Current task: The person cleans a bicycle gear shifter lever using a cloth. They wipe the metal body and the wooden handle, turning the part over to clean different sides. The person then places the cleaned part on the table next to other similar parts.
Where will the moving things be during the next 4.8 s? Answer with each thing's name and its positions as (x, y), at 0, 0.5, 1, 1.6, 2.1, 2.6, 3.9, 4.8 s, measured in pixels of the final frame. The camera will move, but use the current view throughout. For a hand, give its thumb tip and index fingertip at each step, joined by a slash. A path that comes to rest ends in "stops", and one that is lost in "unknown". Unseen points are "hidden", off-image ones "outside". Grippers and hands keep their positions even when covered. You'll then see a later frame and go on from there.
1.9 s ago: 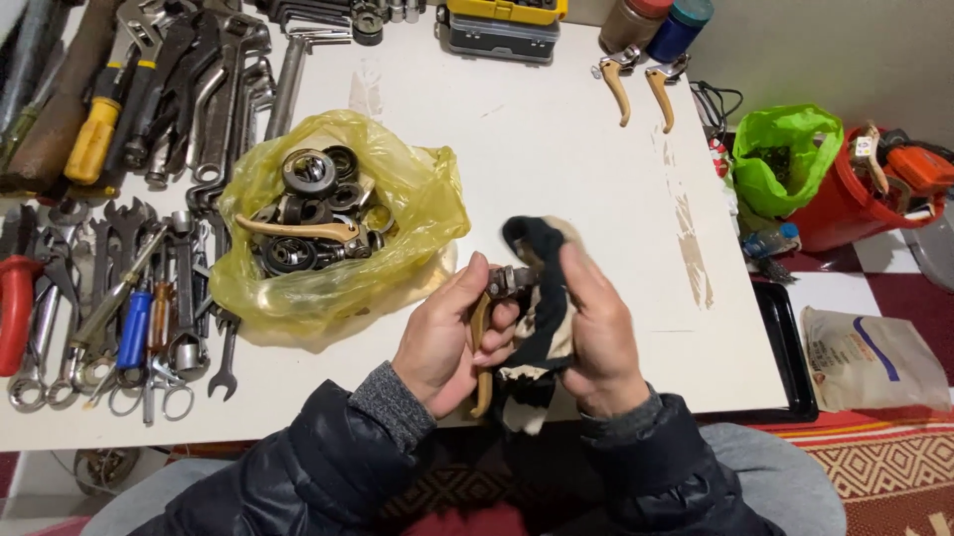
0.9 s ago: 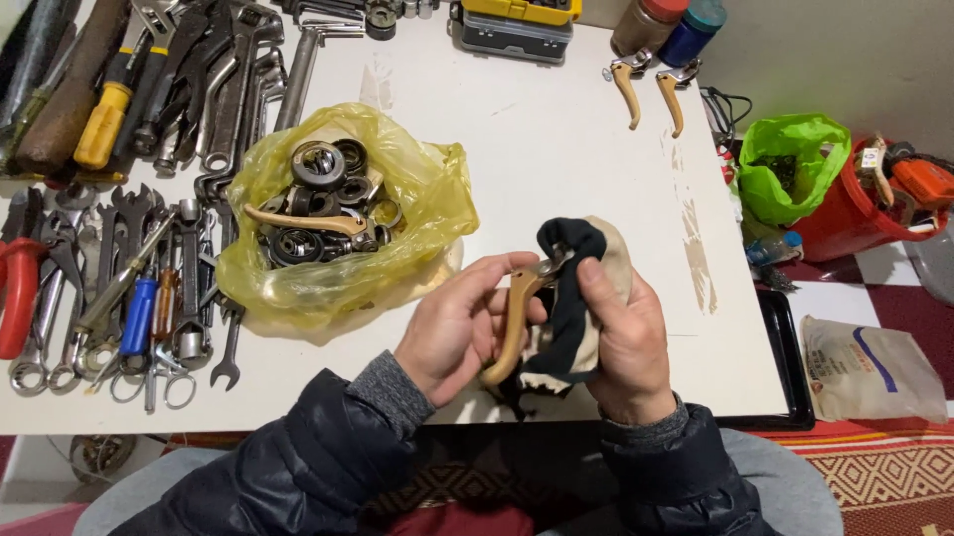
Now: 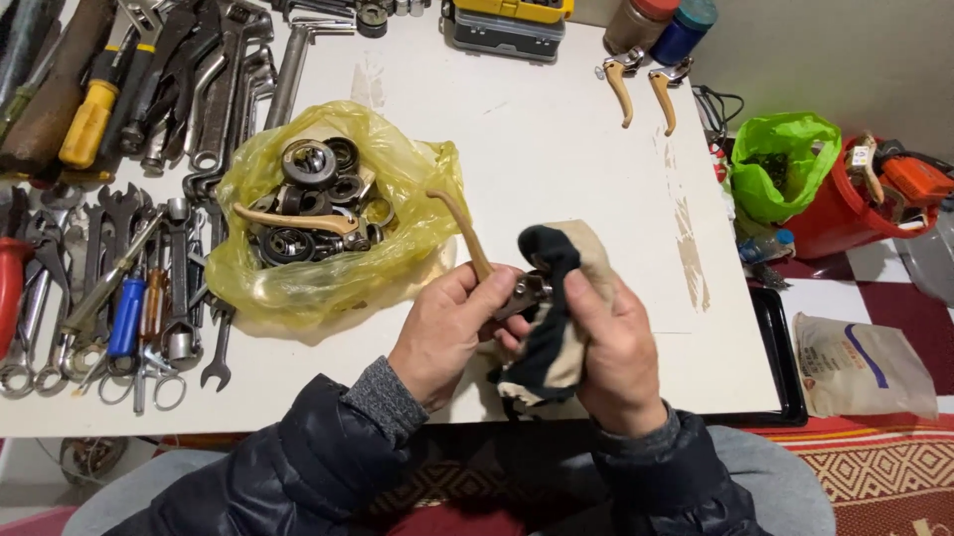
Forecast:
shifter lever with wooden handle: (484, 271) (482, 271) (507, 289) (512, 288) (492, 261) (519, 301) (537, 322) (531, 316)
black and beige striped cloth: (558, 310) (566, 302) (554, 284) (559, 271) (560, 292) (572, 281) (591, 273) (576, 273)
left hand: (511, 276)/(524, 285) (513, 272)/(519, 280) (525, 297)/(524, 290) (525, 308)/(517, 320) (509, 275)/(502, 251) (516, 303)/(524, 266) (537, 311)/(533, 283) (537, 319)/(521, 273)
right hand: (566, 277)/(540, 259) (599, 245)/(573, 224) (547, 255)/(548, 278) (556, 277)/(555, 276) (570, 294)/(561, 255) (574, 266)/(563, 252) (580, 264)/(574, 242) (567, 272)/(547, 241)

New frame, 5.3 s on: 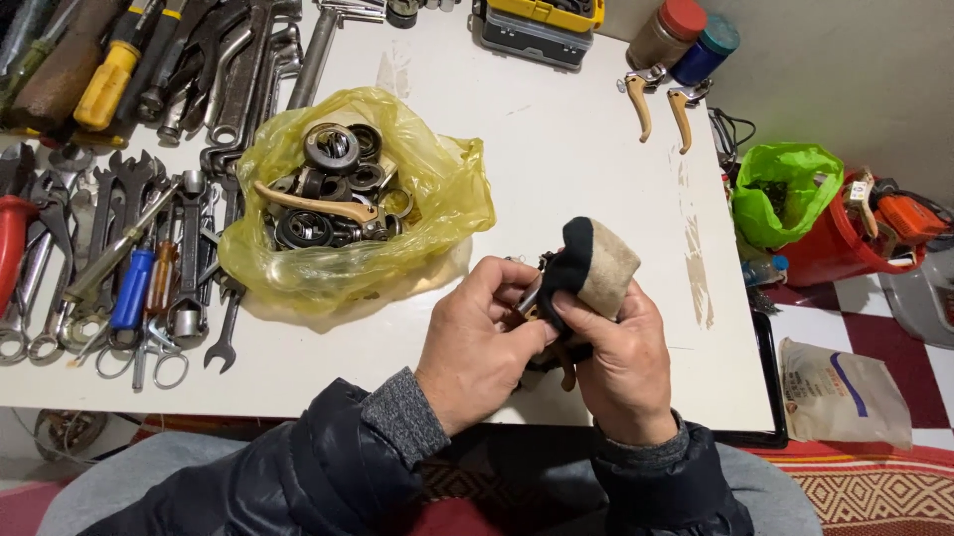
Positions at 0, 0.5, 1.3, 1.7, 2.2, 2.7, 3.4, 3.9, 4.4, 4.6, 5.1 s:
shifter lever with wooden handle: (532, 308) (539, 304) (534, 300) (526, 283) (524, 286) (518, 290) (561, 309) (526, 284) (550, 311) (529, 295) (532, 283)
black and beige striped cloth: (587, 278) (604, 286) (594, 280) (602, 307) (563, 345) (609, 296) (573, 355) (590, 311) (580, 349) (588, 312) (611, 295)
left hand: (552, 328)/(539, 284) (545, 310)/(536, 271) (542, 319)/(538, 290) (534, 289)/(522, 255) (535, 296)/(533, 259) (513, 261)/(505, 216) (540, 327)/(581, 280) (543, 297)/(539, 260) (558, 333)/(575, 289) (547, 311)/(536, 295) (517, 263)/(489, 253)
right hand: (559, 291)/(569, 279) (579, 290)/(573, 281) (566, 296)/(569, 279) (582, 323)/(572, 275) (542, 355)/(552, 324) (589, 279)/(608, 279) (554, 351)/(560, 347) (553, 339)/(542, 309) (548, 367)/(549, 357) (549, 336)/(547, 329) (666, 255)/(643, 282)

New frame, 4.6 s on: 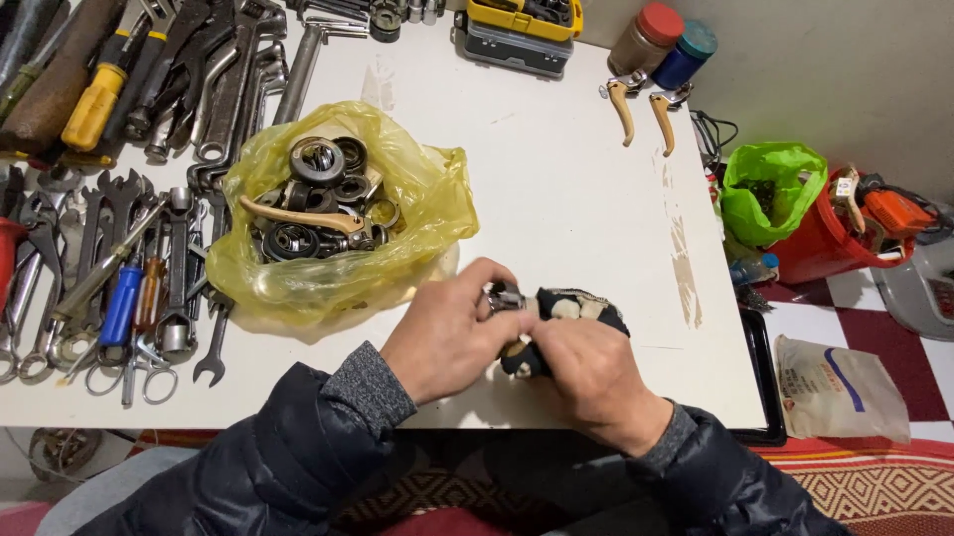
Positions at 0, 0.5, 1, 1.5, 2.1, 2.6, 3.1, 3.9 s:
shifter lever with wooden handle: (511, 301) (514, 289) (526, 286) (530, 289) (532, 287) (519, 282) (484, 288) (494, 304)
black and beige striped cloth: (569, 316) (593, 298) (545, 336) (543, 326) (574, 299) (550, 302) (535, 299) (539, 279)
left hand: (529, 316)/(518, 301) (498, 270)/(472, 261) (505, 290)/(468, 268) (520, 298)/(480, 277) (512, 294)/(470, 280) (509, 288)/(468, 269) (517, 295)/(498, 276) (519, 312)/(505, 295)
right hand: (532, 341)/(530, 334) (645, 258)/(625, 285) (534, 280)/(546, 252) (550, 266)/(550, 250) (596, 249)/(619, 238) (544, 327)/(557, 299) (555, 319)/(556, 304) (540, 286)/(541, 287)

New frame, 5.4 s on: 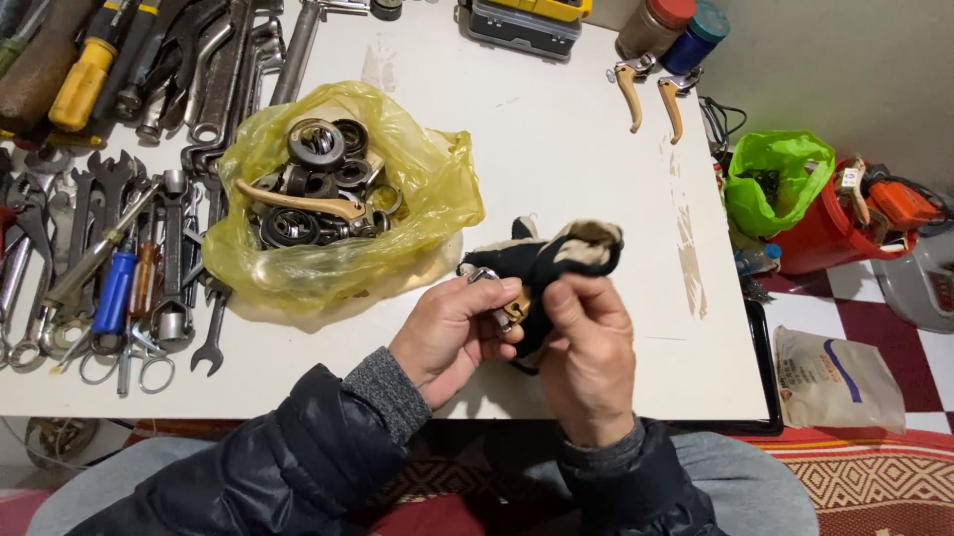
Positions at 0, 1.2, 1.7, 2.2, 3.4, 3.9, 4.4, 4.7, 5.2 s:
shifter lever with wooden handle: (514, 307) (523, 290) (556, 307) (562, 324) (544, 304) (569, 336) (540, 300) (524, 288) (505, 307)
black and beige striped cloth: (553, 272) (577, 291) (588, 310) (604, 325) (575, 300) (602, 305) (579, 303) (596, 303) (555, 257)
left hand: (513, 286)/(517, 294) (511, 278)/(508, 289) (552, 322)/(527, 296) (556, 325)/(535, 295) (523, 293)/(542, 305) (566, 364)/(562, 326) (529, 320)/(528, 280) (514, 310)/(504, 285) (497, 309)/(506, 287)
right hand: (564, 284)/(561, 281) (603, 266)/(627, 221) (628, 266)/(640, 235) (624, 271)/(623, 245) (611, 274)/(612, 240) (660, 231)/(651, 223) (625, 261)/(639, 235) (635, 247)/(659, 223) (535, 307)/(526, 288)

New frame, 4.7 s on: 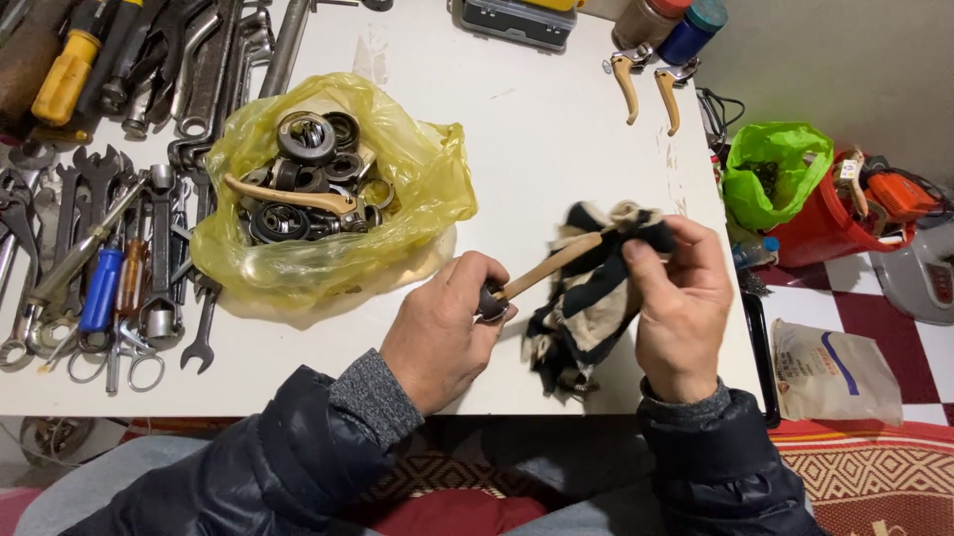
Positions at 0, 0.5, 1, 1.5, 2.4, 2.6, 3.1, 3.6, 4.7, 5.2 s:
shifter lever with wooden handle: (520, 283) (501, 302) (503, 307) (519, 300) (520, 324) (504, 309) (528, 317) (522, 322) (530, 327) (529, 335)
black and beige striped cloth: (593, 298) (551, 252) (544, 256) (573, 333) (556, 343) (549, 326) (572, 349) (572, 360) (592, 374) (585, 378)
left hand: (510, 305)/(500, 281) (493, 305)/(502, 282) (494, 303)/(508, 284) (508, 300)/(517, 285) (518, 317)/(540, 296) (516, 316)/(525, 281) (521, 324)/(533, 293) (525, 324)/(540, 296) (537, 330)/(555, 299) (543, 341)/(559, 309)
right hand: (633, 241)/(657, 217) (532, 303)/(522, 283) (537, 300)/(522, 287) (574, 307)/(557, 292) (559, 298)/(550, 289) (551, 314)/(539, 289) (579, 269)/(557, 261) (552, 333)/(534, 304) (574, 337)/(553, 309) (563, 353)/(552, 323)

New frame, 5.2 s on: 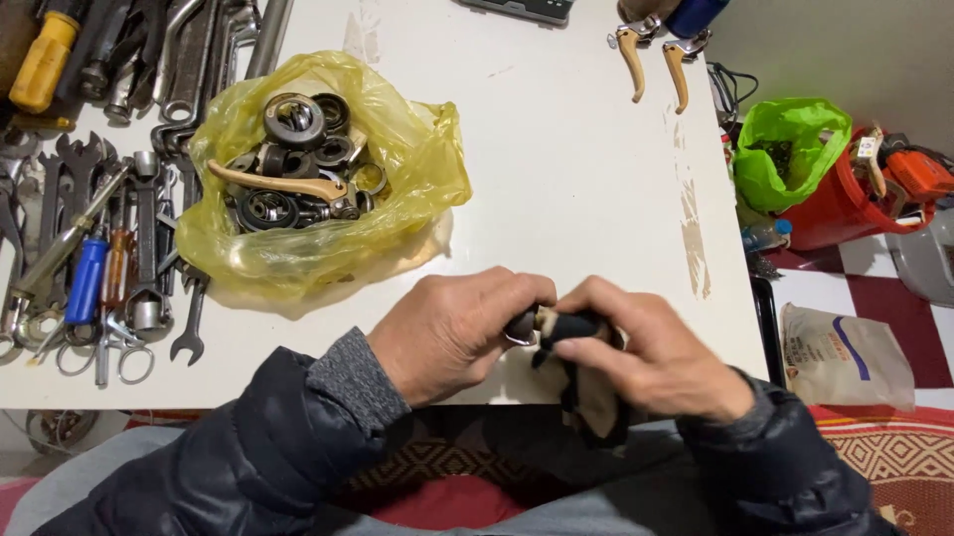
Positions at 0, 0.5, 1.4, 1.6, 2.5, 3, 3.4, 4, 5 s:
shifter lever with wooden handle: (525, 326) (537, 299) (524, 314) (518, 321) (512, 320) (520, 331) (510, 315) (514, 294) (527, 310)
black and beige striped cloth: (584, 369) (598, 358) (584, 285) (562, 291) (564, 316) (545, 346) (547, 338) (558, 332) (545, 357)
left hand: (540, 332)/(556, 298) (525, 309)/(539, 251) (515, 280)/(539, 240) (518, 287)/(540, 255) (511, 285)/(517, 255) (528, 303)/(535, 250) (516, 281)/(533, 228) (535, 322)/(537, 275) (516, 288)/(540, 260)
right hand: (562, 344)/(551, 312) (614, 322)/(596, 292) (591, 298)/(580, 240) (563, 299)/(548, 253) (605, 283)/(631, 222) (553, 308)/(535, 278) (594, 289)/(574, 259) (582, 309)/(573, 256) (570, 310)/(550, 291)

